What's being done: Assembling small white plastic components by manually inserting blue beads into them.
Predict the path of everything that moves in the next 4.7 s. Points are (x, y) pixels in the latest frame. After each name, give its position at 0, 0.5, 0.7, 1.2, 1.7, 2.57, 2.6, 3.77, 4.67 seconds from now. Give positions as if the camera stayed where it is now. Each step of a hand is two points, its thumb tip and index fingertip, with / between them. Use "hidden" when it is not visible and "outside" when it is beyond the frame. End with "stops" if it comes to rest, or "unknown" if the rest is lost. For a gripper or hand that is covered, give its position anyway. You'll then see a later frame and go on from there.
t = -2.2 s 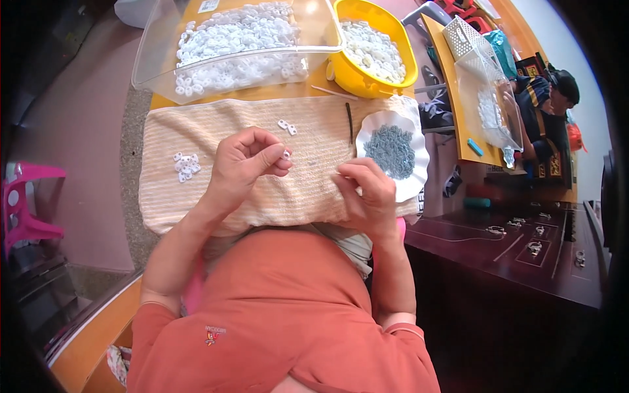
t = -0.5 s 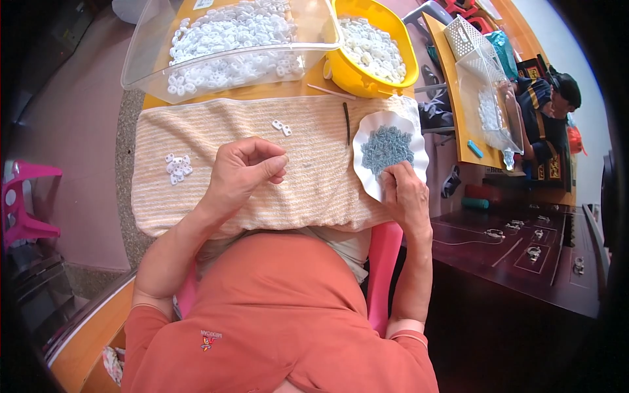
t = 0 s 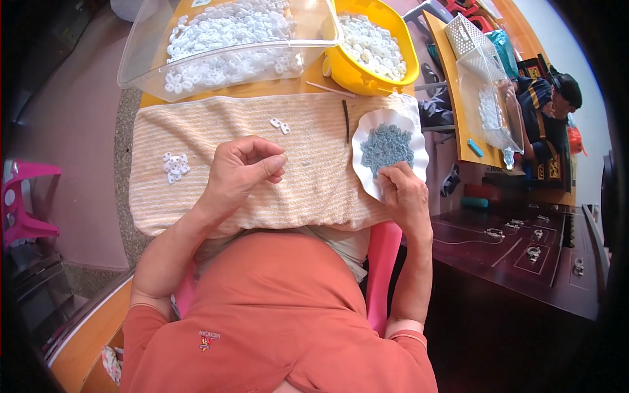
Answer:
right hand: (386, 177)/(386, 173) (379, 184)/(381, 177) (375, 188)/(378, 180) (371, 194)/(377, 184) (374, 194)/(377, 191) (381, 187)/(385, 186) (384, 185)/(387, 184) (310, 162)/(307, 157) (299, 157)/(294, 155)

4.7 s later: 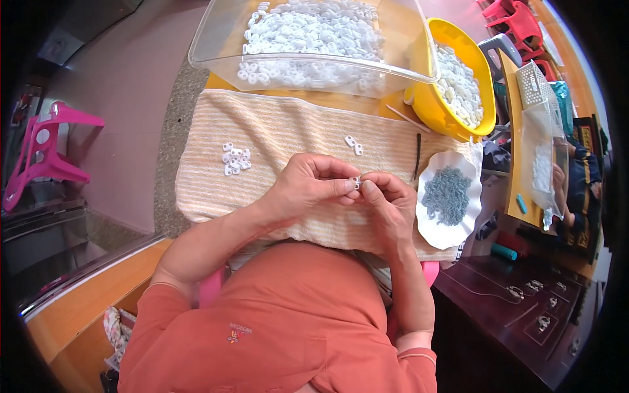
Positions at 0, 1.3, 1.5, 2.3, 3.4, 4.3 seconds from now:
small white plastic insert: (356, 183) (352, 188) (355, 189) (361, 194) (356, 183) (355, 182)
tiny blue bead: (360, 182) (356, 186) (358, 188) (371, 192) (363, 182) hidden
left hand: (351, 183)/(358, 176) (349, 188)/(356, 181) (350, 189)/(358, 181) (359, 195)/(365, 191) (352, 185)/(359, 177) (349, 183)/(356, 178)
right hand: (366, 183)/(361, 179) (361, 190)/(359, 185) (363, 189)/(361, 185) (379, 198)/(374, 190) (367, 154)/(369, 145) (366, 46)/(361, 32)

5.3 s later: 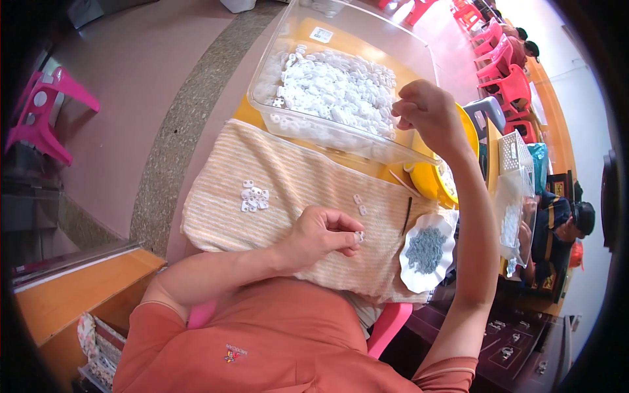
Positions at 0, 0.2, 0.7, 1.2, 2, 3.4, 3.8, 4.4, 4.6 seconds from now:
white plastic two-hole shell: hidden hidden (380, 206) (378, 213) (377, 217) (375, 226) (369, 229) stops
right hand: (404, 106)/(400, 100) (421, 134)/(419, 128) (394, 217)/(386, 201) (401, 215)/(401, 204) (381, 222)/(385, 214) (374, 232)/(373, 221) (370, 234)/(370, 220) (365, 239)/(364, 224) (365, 240)/(361, 224)

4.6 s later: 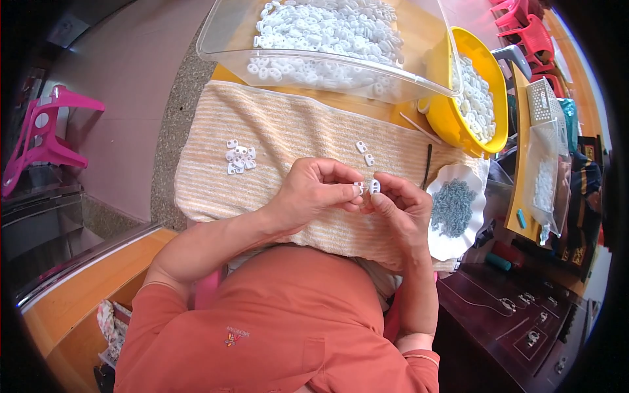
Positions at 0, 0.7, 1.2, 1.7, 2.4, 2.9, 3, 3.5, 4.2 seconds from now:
small white plastic insert: (359, 187) (359, 189) (359, 190) (361, 193) (363, 195) (366, 198) (366, 199) (367, 205) (435, 178)
white plastic two-hole shell: (374, 187) (372, 188) (370, 189) (369, 192) (370, 195) (373, 198) (372, 198) (371, 205) (439, 177)
left hand: (356, 188)/(362, 181) (356, 190)/(361, 183) (357, 191)/(362, 184) (358, 192)/(364, 185) (359, 195)/(363, 190) (364, 197)/(366, 193) (364, 197)/(363, 195) (365, 205)/(362, 205) (367, 201)/(367, 200)
right hand: (374, 199)/(371, 179) (372, 200)/(371, 180) (371, 201)/(370, 180) (368, 201)/(368, 179) (371, 205)/(369, 184) (374, 205)/(371, 186) (372, 206)/(371, 185) (367, 216)/(368, 192) (437, 181)/(445, 172)

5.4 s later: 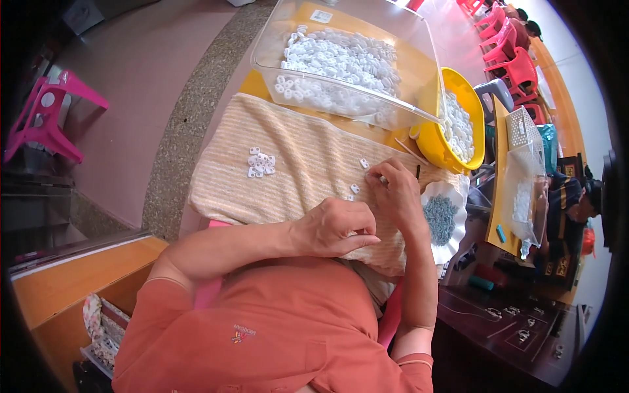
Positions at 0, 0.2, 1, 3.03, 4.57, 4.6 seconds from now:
left hand: (374, 238)/(367, 231) (374, 222)/(368, 216) (366, 208)/(369, 205) (366, 215)/(370, 209) stops
right hand: (374, 179)/(376, 171) (378, 182)/(381, 177) (372, 221)/(374, 208) (428, 237)/(427, 233) (418, 246)/(422, 241) (417, 246)/(422, 241)

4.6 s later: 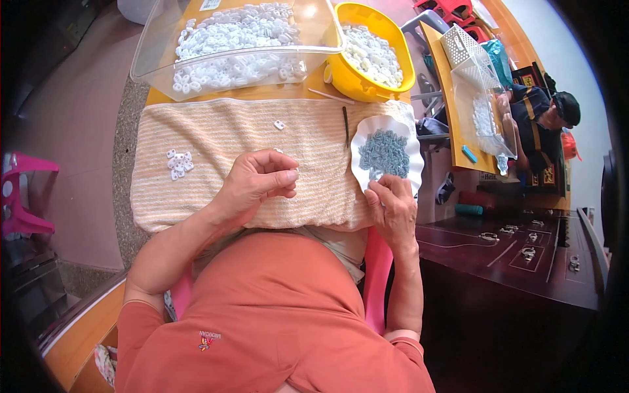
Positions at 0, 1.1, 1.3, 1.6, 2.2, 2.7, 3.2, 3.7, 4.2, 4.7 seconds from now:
tiny blue bead: hidden hidden hidden hidden hidden (345, 173) (305, 172) stops
right hand: (371, 191)/(374, 185) (372, 194)/(376, 191) (381, 191)/(384, 188) (383, 188)/(385, 183) (388, 177)/(387, 170) (352, 174)/(353, 170) (311, 173)/(310, 169) unknown

